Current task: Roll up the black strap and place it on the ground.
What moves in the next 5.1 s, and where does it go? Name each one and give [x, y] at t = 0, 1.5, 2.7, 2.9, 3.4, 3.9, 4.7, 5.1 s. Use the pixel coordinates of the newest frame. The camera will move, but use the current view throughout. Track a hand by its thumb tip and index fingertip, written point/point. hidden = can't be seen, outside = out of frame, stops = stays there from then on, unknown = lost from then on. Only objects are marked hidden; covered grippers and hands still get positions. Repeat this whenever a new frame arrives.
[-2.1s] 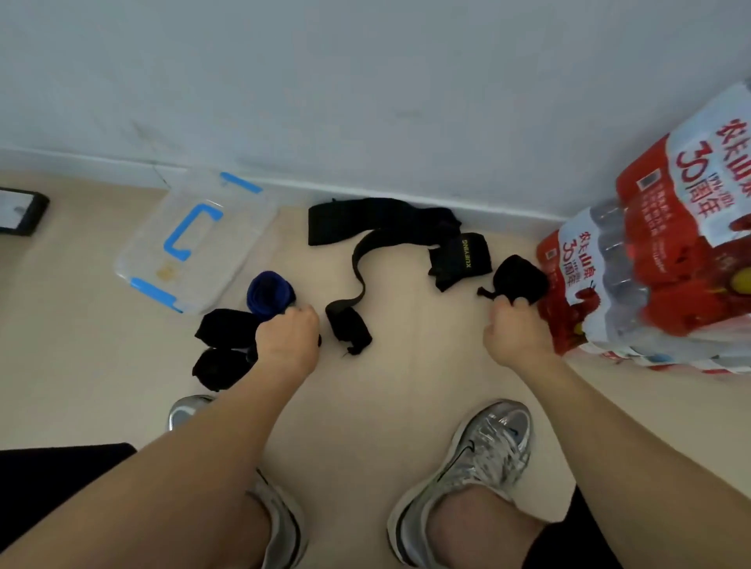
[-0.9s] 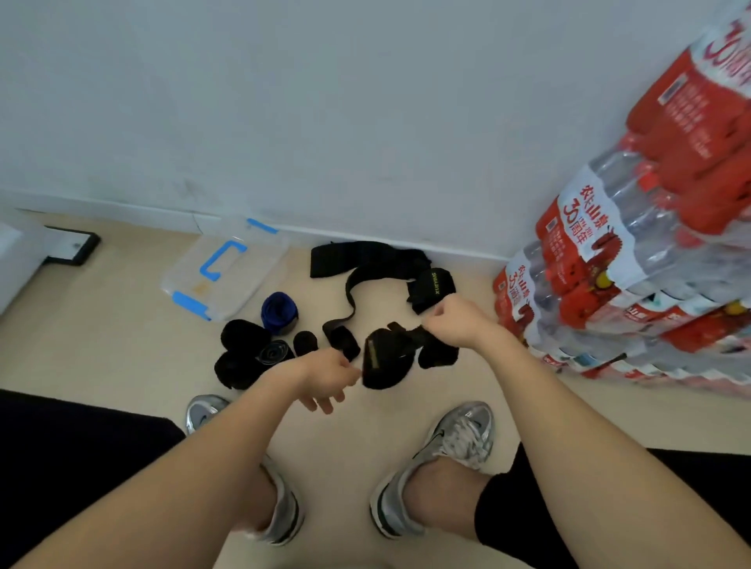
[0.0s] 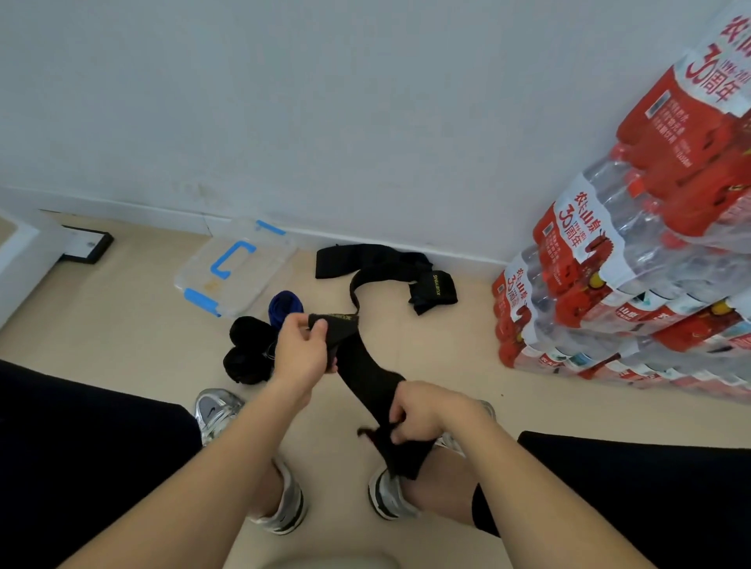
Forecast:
black wrist strap with yellow lettering: [370, 381] [346, 402] [355, 422] [355, 421] [342, 429] [342, 421] [339, 419] [349, 380]
black wrist strap with yellow lettering: [433, 290] [415, 329] [400, 363] [394, 350] [452, 347] [447, 288] [424, 302] [419, 323]
left hand: [321, 321]/[318, 320] [368, 344]/[368, 344] [383, 343]/[384, 364] [369, 338]/[378, 350] [367, 361]/[362, 382] [359, 352]/[350, 341] [405, 335]/[388, 348] [399, 280]/[391, 298]
right hand: [388, 433]/[389, 427] [416, 350]/[424, 311] [400, 359]/[397, 347] [404, 345]/[390, 343] [488, 242]/[507, 234] [439, 249]/[448, 247] [482, 225]/[449, 236] [414, 379]/[397, 361]

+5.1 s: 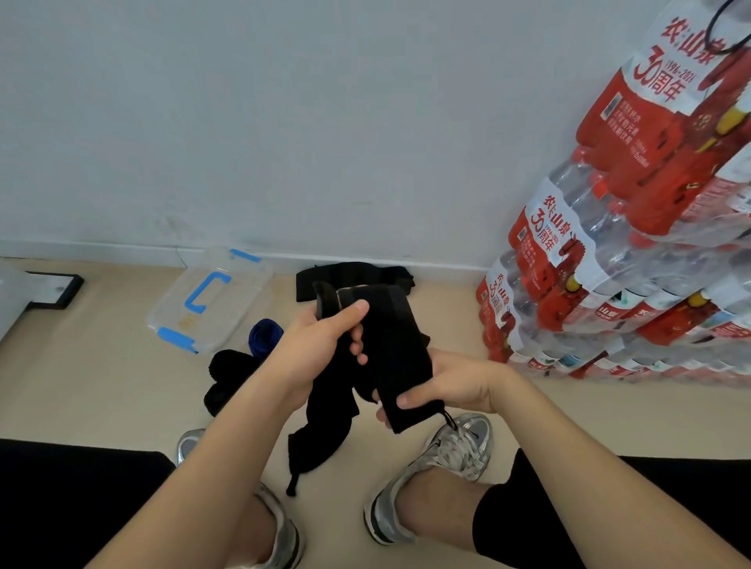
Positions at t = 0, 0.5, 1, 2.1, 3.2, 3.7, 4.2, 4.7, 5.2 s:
black wrist strap with yellow lettering: [326, 417] [326, 400] [372, 354] [369, 354] [455, 385] [352, 403] [320, 446] [327, 440] [316, 432]
black wrist strap with yellow lettering: [397, 346] [405, 300] [398, 255] [385, 272] [384, 304] [416, 307] [404, 279] [354, 279] [335, 234]
left hand: [370, 306]/[363, 326] [332, 326]/[358, 294] [366, 303]/[367, 279] [360, 259]/[365, 286] [353, 283]/[390, 235] [358, 327]/[363, 324] [342, 435]/[326, 433] [309, 324]/[317, 340] [357, 192]/[350, 206]
right hand: [396, 405]/[379, 386] [395, 303]/[398, 280] [415, 267]/[393, 243] [381, 266]/[381, 300] [387, 241]/[374, 282] [402, 288]/[385, 297] [397, 251]/[388, 251] [360, 291]/[352, 277] [354, 211]/[345, 197]

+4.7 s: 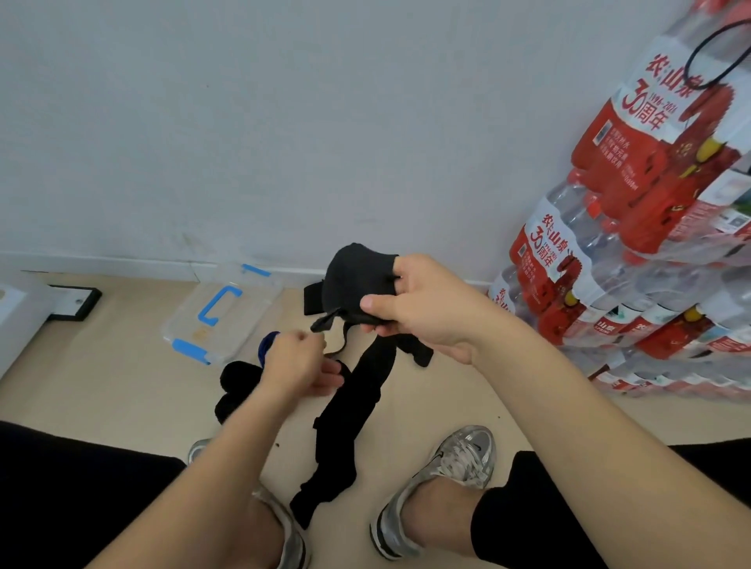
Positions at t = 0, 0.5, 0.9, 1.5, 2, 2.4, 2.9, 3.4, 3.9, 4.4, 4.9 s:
black wrist strap with yellow lettering: [336, 446] [326, 437] [346, 372] [374, 347] [352, 305] [349, 282] [361, 288] [358, 276] [353, 292] [364, 294] [363, 291]
black wrist strap with yellow lettering: [361, 293] [345, 252] [357, 214] [408, 169] [370, 143] [375, 133] [377, 145] [368, 137] [363, 152] [380, 155] [380, 154]
left hand: [318, 336]/[325, 351] [366, 214]/[359, 227] [371, 152]/[367, 150] [387, 118]/[394, 119] [359, 65]/[377, 46] [354, 58]/[377, 62] [353, 90]/[361, 85] [349, 95]/[353, 63] [351, 104]/[351, 101] [360, 83]/[372, 114] [372, 100]/[376, 94]
right hand: [367, 305]/[360, 292] [362, 231]/[354, 219] [370, 162]/[371, 154] [403, 118]/[414, 119] [402, 73]/[394, 52] [397, 81]/[390, 61] [386, 88]/[385, 82] [372, 89]/[372, 78] [373, 118]/[376, 99] [388, 104]/[382, 96] [383, 89]/[382, 97]

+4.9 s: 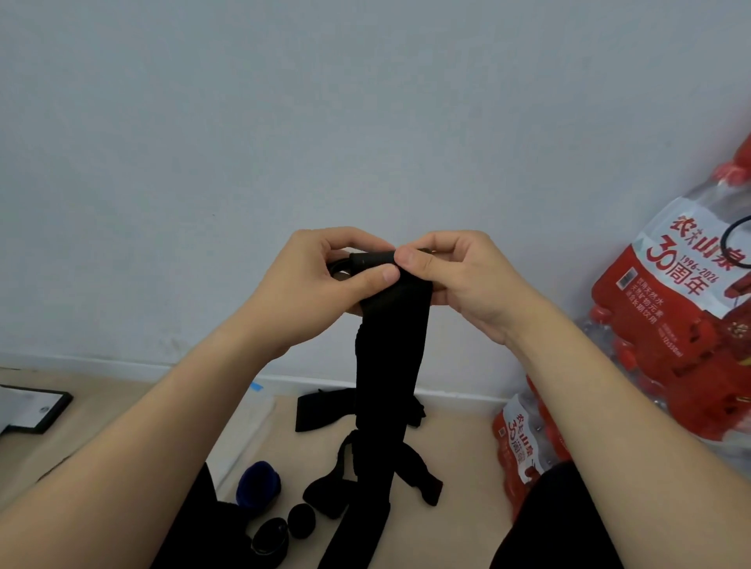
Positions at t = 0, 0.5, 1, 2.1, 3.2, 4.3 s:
black wrist strap with yellow lettering: [367, 510] [361, 507] [366, 498] [377, 505] [369, 453] [361, 441]
black wrist strap with yellow lettering: [392, 323] [385, 315] [382, 315] [382, 319] [374, 299] [372, 292]
left hand: [385, 268]/[389, 259] [388, 272]/[380, 250] [370, 272]/[376, 254] [382, 272]/[380, 262] [370, 236]/[382, 262] [367, 238]/[374, 233]
right hand: [398, 256]/[396, 262] [400, 261]/[392, 247] [396, 259]/[385, 263] [400, 263]/[402, 248] [391, 262]/[388, 238] [399, 214]/[392, 262]

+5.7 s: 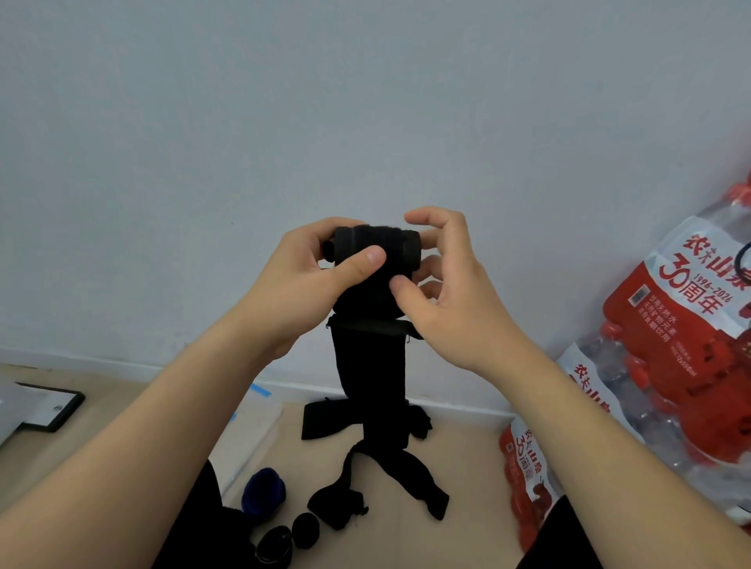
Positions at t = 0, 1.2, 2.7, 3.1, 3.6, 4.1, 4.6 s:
black wrist strap with yellow lettering: [372, 370] [364, 388] [385, 339] [379, 339] [393, 339] [397, 353] [411, 335]
left hand: [373, 253]/[377, 241] [378, 280]/[388, 238] [386, 249]/[407, 274] [371, 254]/[377, 224] [384, 325]/[416, 273] [388, 362]/[386, 312] [390, 289]/[385, 241]
right hand: [397, 273]/[409, 224] [394, 277]/[388, 241] [405, 276]/[406, 291] [377, 294]/[414, 245] [400, 314]/[404, 273] [410, 343]/[388, 321] [409, 293]/[396, 292]

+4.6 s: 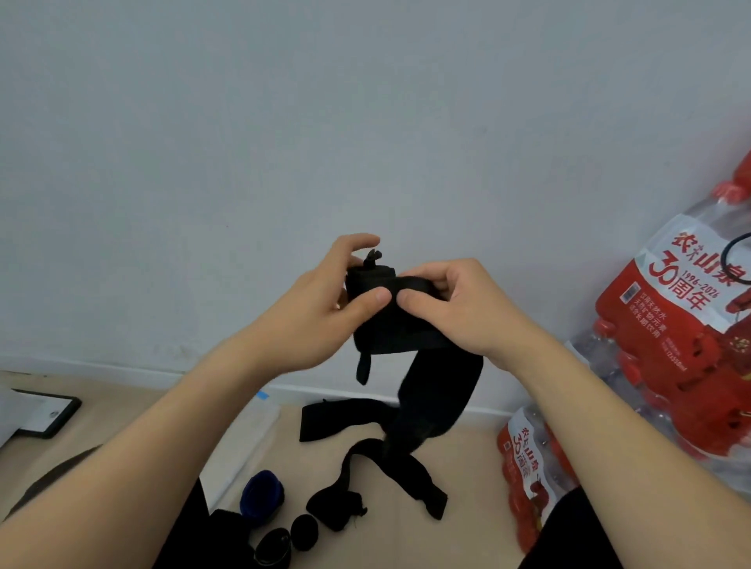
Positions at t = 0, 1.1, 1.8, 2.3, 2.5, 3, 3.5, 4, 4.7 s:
black wrist strap with yellow lettering: [405, 334] [384, 301] [380, 301] [372, 293] [360, 291] [398, 284] [400, 275] [398, 264] [393, 279]
left hand: [383, 289]/[378, 242] [407, 320]/[402, 253] [409, 309]/[368, 259] [364, 264]/[358, 248] [351, 265]/[342, 252] [400, 264]/[396, 274] [398, 264]/[396, 249] [393, 259]/[371, 217] [394, 281]/[390, 266]
right hand: [402, 293]/[390, 292] [411, 239]/[407, 262] [384, 287]/[391, 253] [422, 287]/[385, 238] [384, 324]/[352, 285] [407, 258]/[402, 253] [412, 235]/[432, 270] [417, 235]/[401, 244] [403, 254]/[406, 246]

